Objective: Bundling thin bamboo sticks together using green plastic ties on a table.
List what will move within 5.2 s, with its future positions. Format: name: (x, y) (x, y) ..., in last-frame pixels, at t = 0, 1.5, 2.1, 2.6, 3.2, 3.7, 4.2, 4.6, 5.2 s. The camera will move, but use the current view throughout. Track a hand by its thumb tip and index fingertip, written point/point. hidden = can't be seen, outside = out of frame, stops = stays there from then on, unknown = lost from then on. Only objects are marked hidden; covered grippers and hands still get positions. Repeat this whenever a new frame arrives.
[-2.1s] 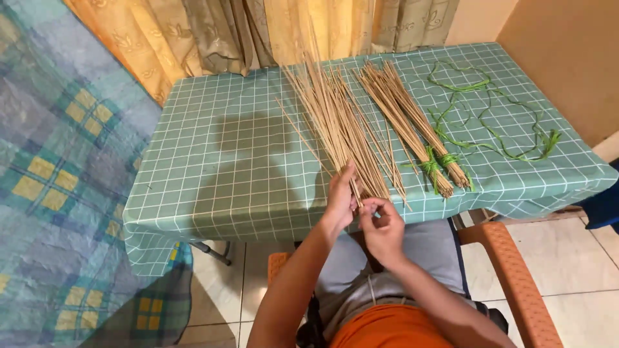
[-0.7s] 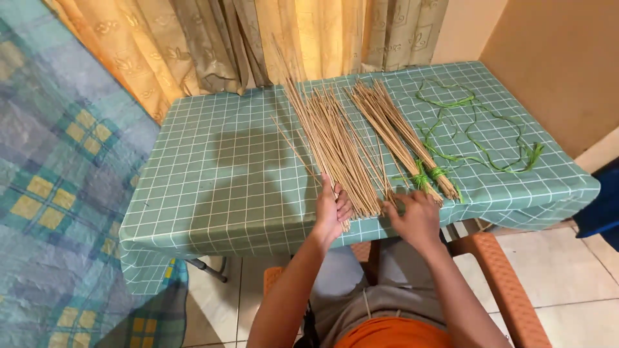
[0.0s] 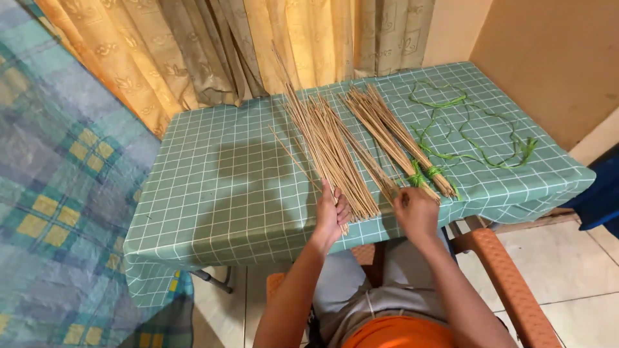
untied bunch of thin bamboo sticks: (316, 153) (319, 157) (309, 153) (295, 151) (301, 146) (318, 148) (320, 152) (330, 143) (334, 132)
left hand: (320, 180)/(337, 196) (345, 179)/(352, 188) (334, 178)/(346, 186) (305, 177)/(326, 192) (316, 179)/(335, 195) (324, 176)/(343, 195) (319, 174)/(342, 188) (335, 173)/(354, 184) (326, 150)/(356, 161)
right hand: (398, 198)/(400, 196) (354, 226)/(353, 233) (358, 227)/(357, 217) (351, 251)/(350, 235) (351, 233)/(357, 225) (353, 235)/(358, 223) (367, 187)/(374, 179) (375, 180)/(370, 175) (403, 223)/(396, 213)

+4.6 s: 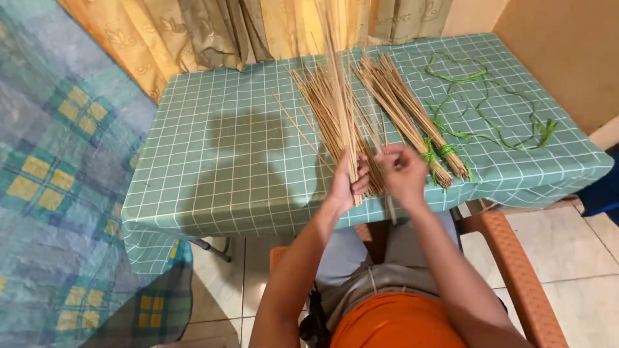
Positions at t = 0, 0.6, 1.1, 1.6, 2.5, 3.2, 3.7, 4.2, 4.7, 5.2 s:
untied bunch of thin bamboo sticks: (342, 114) (349, 101) (380, 103) (335, 102) (326, 111) (327, 116) (328, 118) (329, 120) (338, 114) (321, 116)
stick bundle with green tie: (403, 125) (403, 125) (403, 125) (403, 125) (405, 121) (393, 122) (387, 130) (374, 132) (374, 132) (379, 128)
left hand: (345, 146)/(365, 159) (339, 121)/(371, 134) (375, 150)/(400, 167) (327, 143)/(353, 162) (318, 143)/(344, 162) (319, 143)/(344, 163) (321, 143)/(345, 162) (325, 143)/(347, 161) (355, 146)/(358, 158) (322, 140)/(346, 154)
right hand: (387, 156)/(382, 151) (416, 201)/(408, 191) (406, 181)/(399, 169) (386, 180)/(393, 173) (406, 166)/(417, 168) (417, 157)/(418, 155) (436, 148)/(444, 138) (386, 185)/(395, 159) (359, 199)/(357, 179) (376, 187)/(385, 168)

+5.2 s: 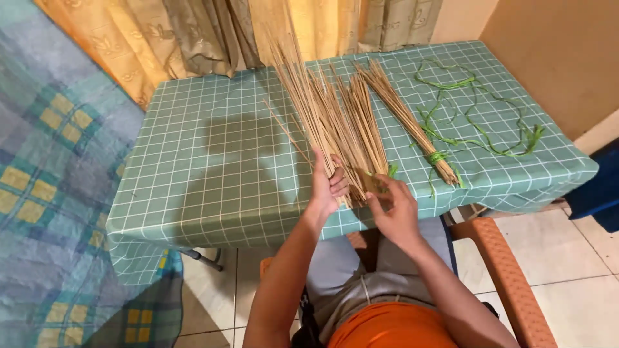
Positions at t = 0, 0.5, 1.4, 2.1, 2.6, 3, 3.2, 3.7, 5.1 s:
untied bunch of thin bamboo sticks: (311, 124) (310, 122) (311, 124) (315, 125) (329, 113) (313, 124) (304, 125) (305, 128) (322, 119)
stick bundle with green tie: (369, 135) (384, 133) (389, 139) stops
left hand: (313, 148)/(338, 162) (317, 150)/(338, 165) (321, 151)/(338, 166) (324, 153)/(340, 166) (354, 155)/(349, 169) (326, 144)/(339, 169) (320, 143)/(331, 171) (324, 139)/(332, 170) (313, 157)/(341, 176)
right hand: (368, 195)/(377, 175) (391, 178)/(395, 163) (378, 178)/(376, 167) (396, 179)/(397, 178) (348, 202)/(351, 210) (341, 222)/(357, 225) (352, 229)/(349, 220) (354, 231)/(352, 208) (381, 185)/(386, 189)

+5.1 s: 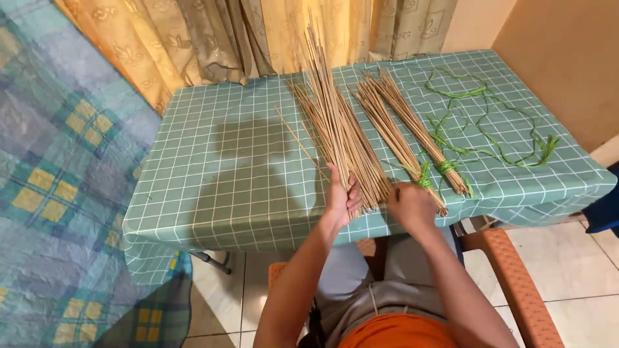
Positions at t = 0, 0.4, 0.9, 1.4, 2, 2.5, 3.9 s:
untied bunch of thin bamboo sticks: (333, 128) (332, 128) (332, 132) (331, 127) (332, 128) (329, 127) (317, 127)
left hand: (324, 164)/(351, 184) (323, 164)/(350, 183) (322, 164)/(350, 183) (323, 166)/(350, 184) (338, 161)/(354, 180) (350, 162)/(356, 179) (327, 156)/(345, 177)
right hand: (390, 193)/(396, 198) (410, 184)/(412, 186) (405, 179)/(408, 183) (404, 197)/(405, 194) (380, 202)/(376, 195) (360, 215)/(363, 213) (361, 226)/(373, 219)

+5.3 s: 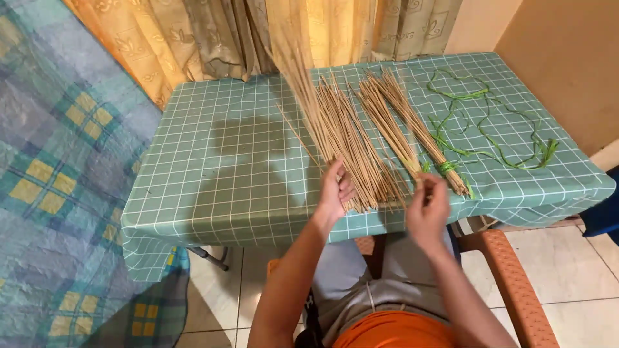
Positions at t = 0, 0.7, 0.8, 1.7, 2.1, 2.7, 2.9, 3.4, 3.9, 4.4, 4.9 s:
untied bunch of thin bamboo sticks: (314, 121) (322, 127) (321, 126) (319, 130) (321, 133) (325, 135) (330, 130) (321, 130) (329, 121) stops
left hand: (339, 155)/(342, 173) (324, 160)/(350, 175) (319, 158)/(345, 175) (318, 164)/(347, 176) (321, 165)/(348, 179) (337, 159)/(352, 177) (354, 158)/(356, 176) (349, 157)/(348, 177) (339, 157)/(356, 177) (344, 158)/(351, 175) (346, 159)/(351, 176)
right hand: (419, 187)/(417, 176) (358, 222)/(366, 219) (362, 240)/(359, 222) (397, 204)/(405, 199) (413, 191)/(414, 191) (397, 189)/(396, 187) (369, 203)/(367, 201) (360, 220)/(359, 206) (369, 212)/(378, 206) (395, 206)/(392, 191) (406, 184)/(403, 172)

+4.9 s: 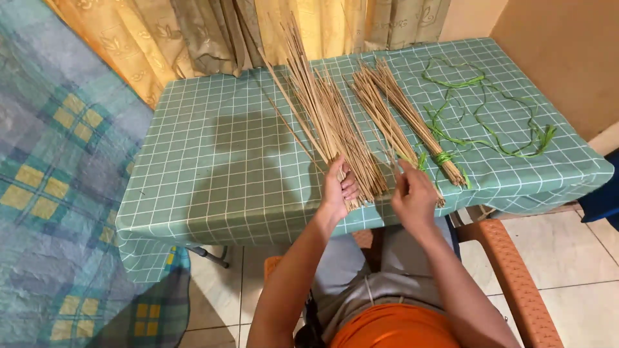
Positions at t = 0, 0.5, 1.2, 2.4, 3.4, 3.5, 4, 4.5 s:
untied bunch of thin bamboo sticks: (319, 116) (323, 120) (325, 119) (334, 114) (328, 121) (329, 119) (321, 117) (313, 117)
single thin bamboo stick: hidden hidden hidden hidden (381, 144) (382, 141) (387, 126) hidden
left hand: (341, 153)/(346, 170) (355, 157)/(356, 172) (319, 152)/(353, 171) (361, 155)/(361, 174) (354, 157)/(354, 178) (355, 159)/(353, 178) (345, 153)/(349, 174) (345, 150)/(347, 172)
right hand: (402, 176)/(398, 164) (356, 208)/(355, 193) (352, 215)/(363, 204) (364, 199)/(364, 194) (377, 184)/(377, 185) (383, 175)/(391, 174) (391, 171)/(391, 171) (352, 210)/(353, 206)

